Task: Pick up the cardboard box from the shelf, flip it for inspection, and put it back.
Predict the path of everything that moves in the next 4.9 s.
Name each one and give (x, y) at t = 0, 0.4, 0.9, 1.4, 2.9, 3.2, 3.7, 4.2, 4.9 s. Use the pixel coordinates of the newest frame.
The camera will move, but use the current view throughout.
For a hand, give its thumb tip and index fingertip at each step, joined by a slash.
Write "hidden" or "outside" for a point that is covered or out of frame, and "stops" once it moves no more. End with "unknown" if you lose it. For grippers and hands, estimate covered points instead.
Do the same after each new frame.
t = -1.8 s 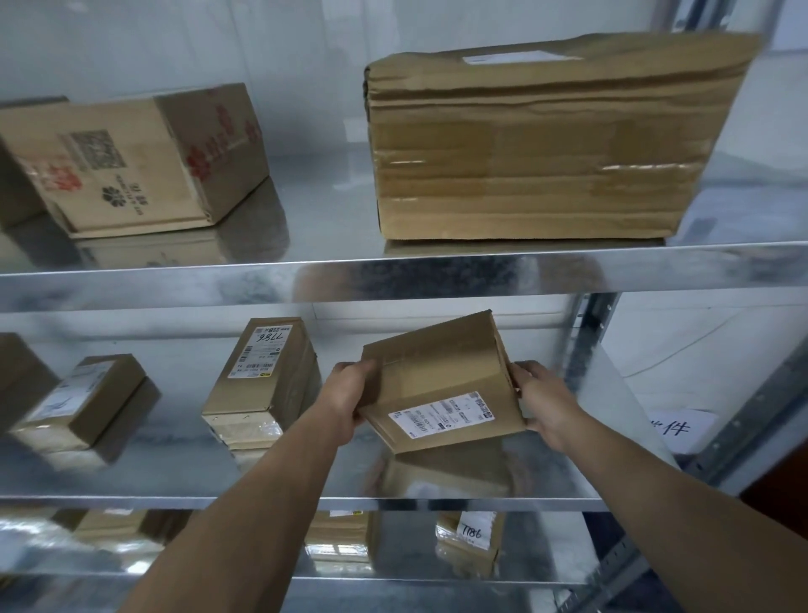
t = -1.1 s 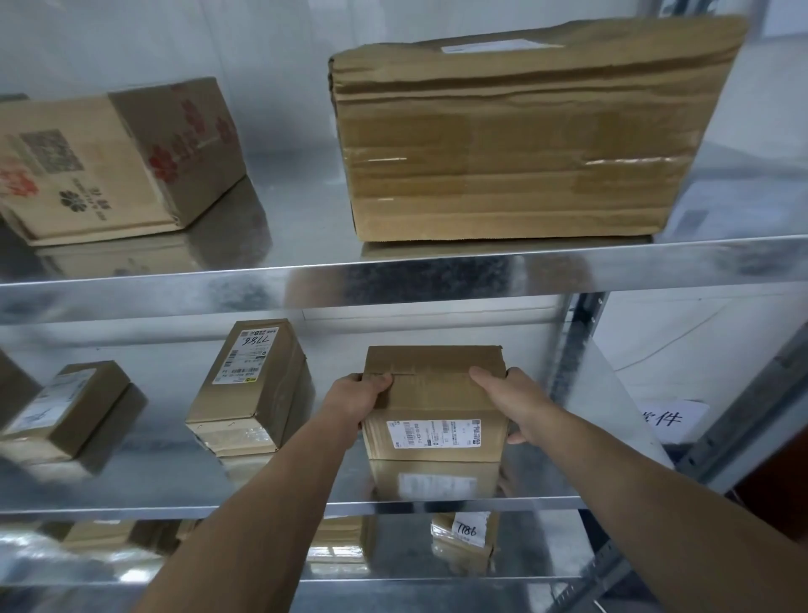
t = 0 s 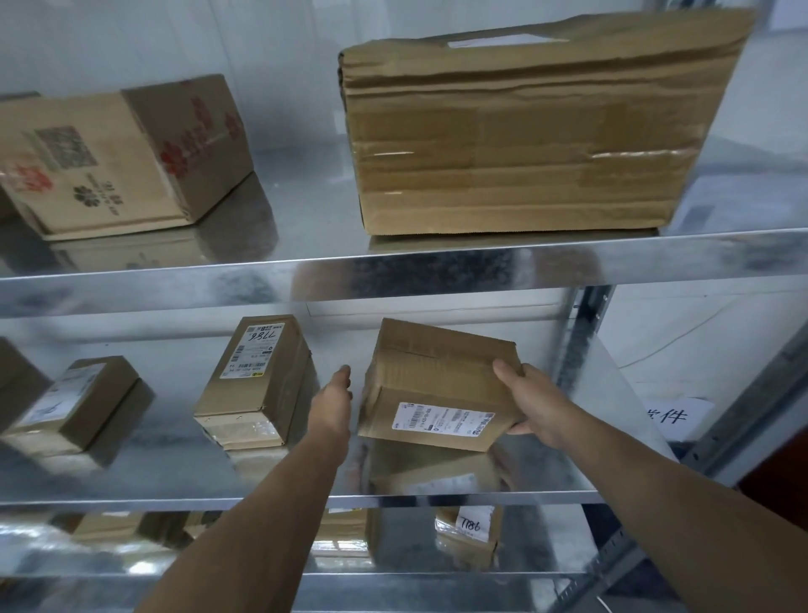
small brown cardboard box with shipping labels: (439, 386) (427, 380) (424, 382) (427, 384) (435, 408) (438, 414) (438, 415) (439, 416) (439, 385)
left hand: (346, 368)/(352, 383) (353, 364)/(362, 372) (380, 345)/(384, 349) (392, 338)/(388, 353) (389, 374)/(400, 387) (411, 396)/(395, 401) (415, 402)/(404, 401) (414, 401)/(405, 400) (384, 338)/(391, 353)
right hand: (495, 361)/(494, 376) (491, 372)/(498, 371) (475, 334)/(459, 372) (444, 337)/(451, 365) (456, 371)/(459, 385) (456, 389)/(470, 386) (447, 397)/(451, 408) (447, 398)/(459, 406) (497, 316)/(483, 343)

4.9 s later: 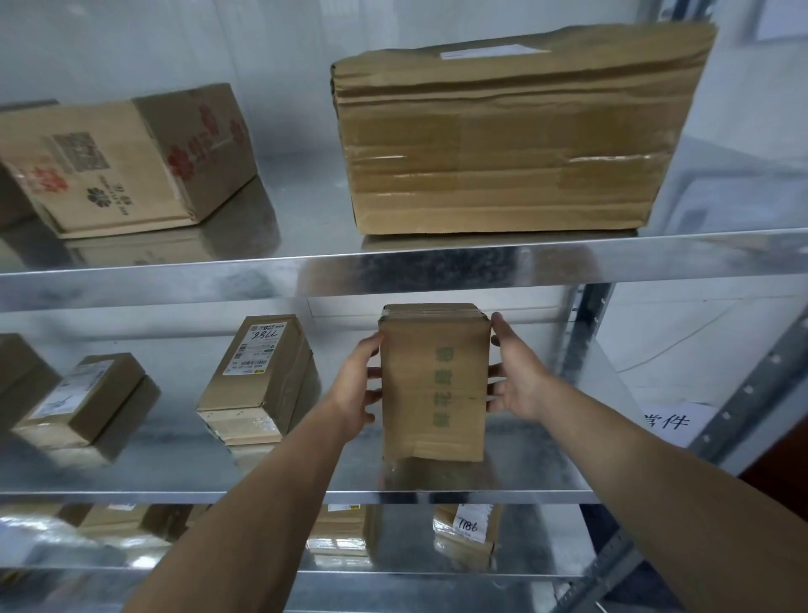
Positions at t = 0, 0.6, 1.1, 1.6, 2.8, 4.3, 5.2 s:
small brown cardboard box with shipping labels: (434, 383) (438, 382) (437, 383) (440, 378) (456, 375) (463, 387) (450, 383)
left hand: (381, 336)/(388, 352) (406, 338)/(399, 357) (406, 342)/(403, 357) (400, 331)/(397, 350) (399, 385)/(413, 368) (406, 393)/(416, 376) (371, 341)/(379, 345)
right hand: (492, 316)/(478, 343) (452, 336)/(460, 361) (454, 338)/(461, 359) (466, 310)/(461, 347) (502, 378)/(480, 373) (501, 389)/(488, 376) (461, 325)/(447, 332)

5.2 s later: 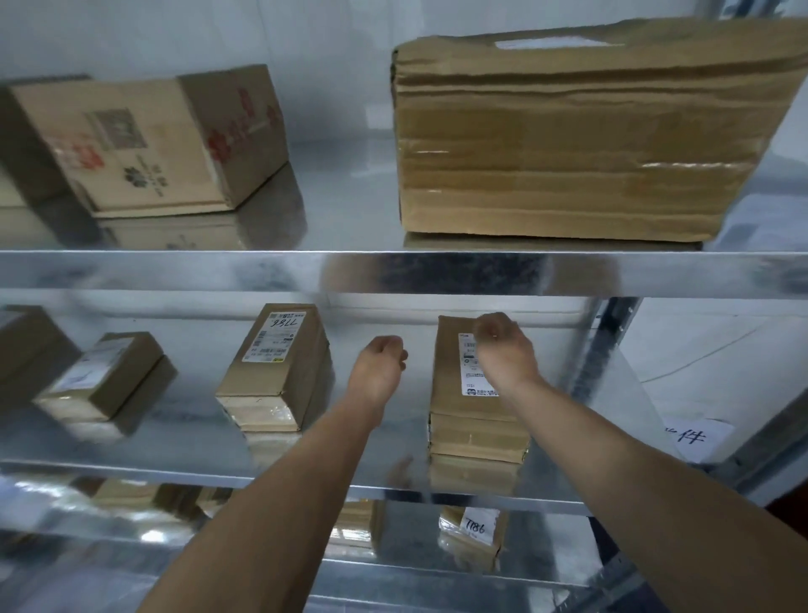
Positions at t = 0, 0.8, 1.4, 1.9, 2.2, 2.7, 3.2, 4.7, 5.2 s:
left hand: (395, 338)/(401, 342) outside/(5, 496) outside outside outside outside outside outside outside
right hand: (488, 327)/(473, 333) (81, 438)/(63, 458) outside outside outside outside outside (23, 460)/(25, 461) (22, 457)/(26, 457)

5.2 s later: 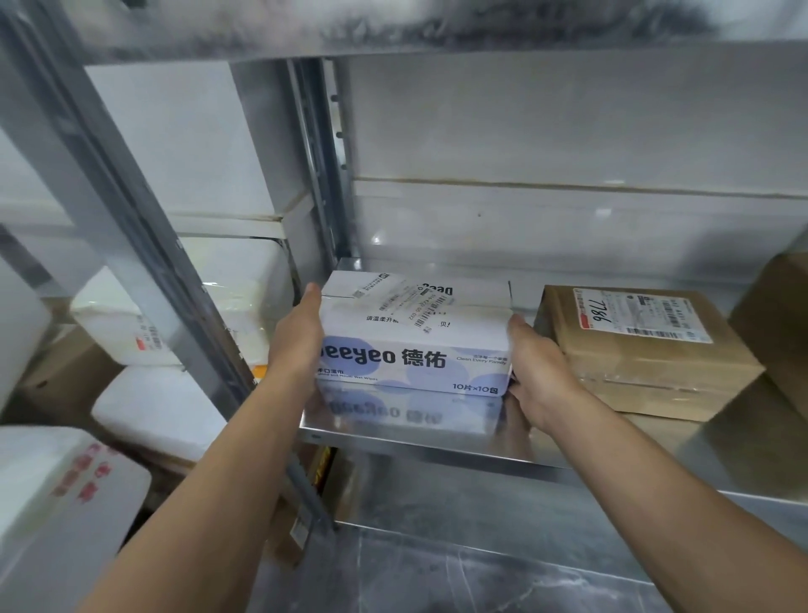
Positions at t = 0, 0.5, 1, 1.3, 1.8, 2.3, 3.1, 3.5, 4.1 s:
white and blue Deeyeo cardboard box: (414, 332) (417, 331) (412, 322) (413, 328) (416, 332) (414, 330) (409, 309) (416, 318) (415, 320)
left hand: (312, 280)/(337, 305) (312, 281)/(336, 305) (298, 283)/(331, 290) (286, 297)/(326, 299) (288, 304)/(332, 304) (287, 301)/(331, 303) (284, 279)/(317, 281) (280, 267)/(324, 277) (276, 274)/(324, 288)
right hand: (508, 316)/(487, 323) (513, 331)/(493, 319) (510, 320)/(506, 291) (534, 300)/(502, 308) (541, 300)/(497, 312) (537, 299)/(493, 312) (525, 301)/(501, 282) (543, 280)/(516, 285) (530, 289)/(503, 292)

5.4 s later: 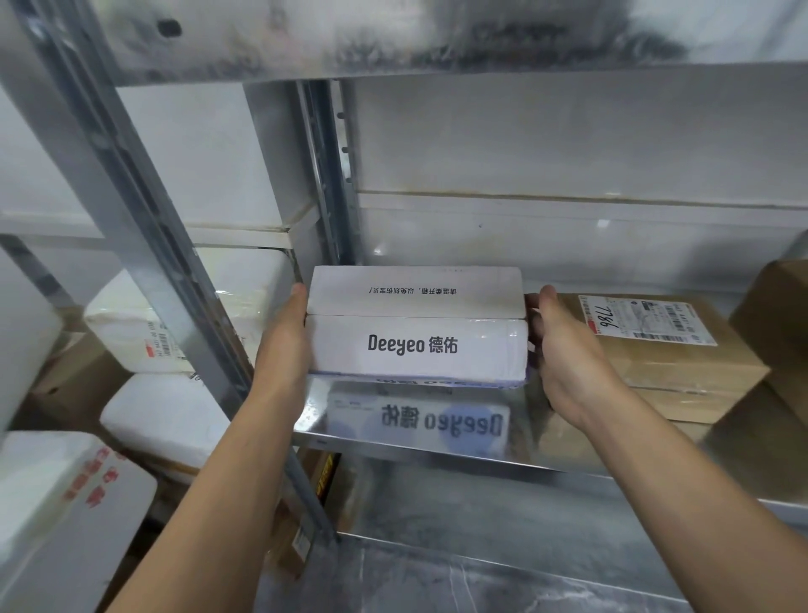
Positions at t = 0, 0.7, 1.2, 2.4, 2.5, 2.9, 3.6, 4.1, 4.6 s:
white and blue Deeyeo cardboard box: (417, 325) (415, 302) (412, 316) (413, 287) (416, 288) (417, 288) (458, 291) (454, 286) (436, 288)
left hand: (299, 283)/(333, 295) (281, 272)/(317, 265) (281, 283)/(320, 289) (317, 197)/(368, 220) (324, 198)/(376, 221) (341, 214)/(370, 236) (376, 293)/(382, 280) (367, 292)/(384, 302) (295, 285)/(321, 296)
right hand: (543, 280)/(513, 293) (548, 269)/(511, 272) (535, 284)/(506, 283) (476, 374)/(453, 362) (475, 377)/(452, 364) (480, 348)/(469, 335) (505, 304)/(456, 318) (518, 298)/(508, 285) (548, 272)/(514, 275)

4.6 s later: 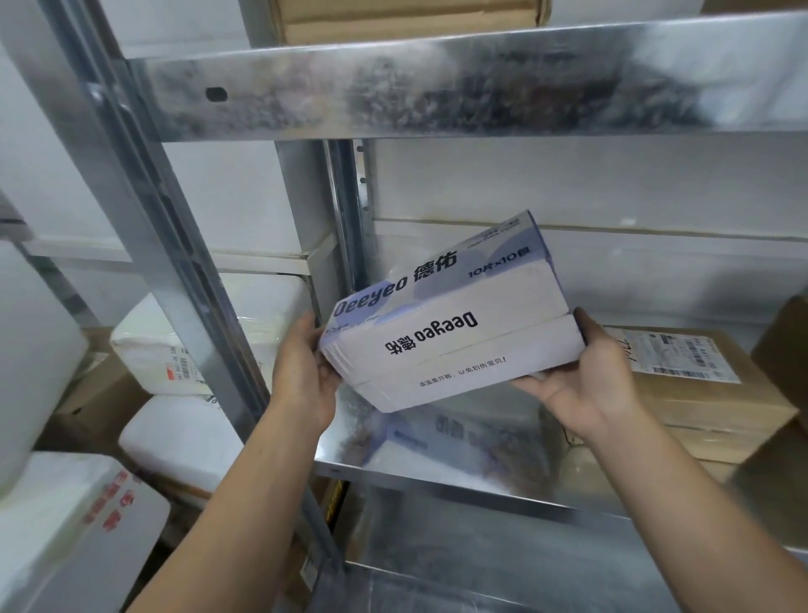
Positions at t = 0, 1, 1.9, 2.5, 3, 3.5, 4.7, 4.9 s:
white and blue Deeyeo cardboard box: (452, 319) (437, 351) (436, 332) (438, 371) (441, 378) (443, 379) (447, 361) (454, 361)
left hand: (314, 313)/(339, 325) (297, 305)/(335, 309) (321, 296)/(354, 300) (331, 325)/(355, 342) (373, 332)/(366, 342) (374, 339)/(359, 345) (346, 305)/(356, 309) (358, 295)/(369, 312)
right hand: (565, 305)/(530, 307) (537, 349)/(526, 354) (552, 310)/(540, 304) (528, 345)/(527, 350) (513, 351)/(508, 367) (508, 357)/(508, 369) (543, 297)/(536, 311) (531, 306)/(532, 312)

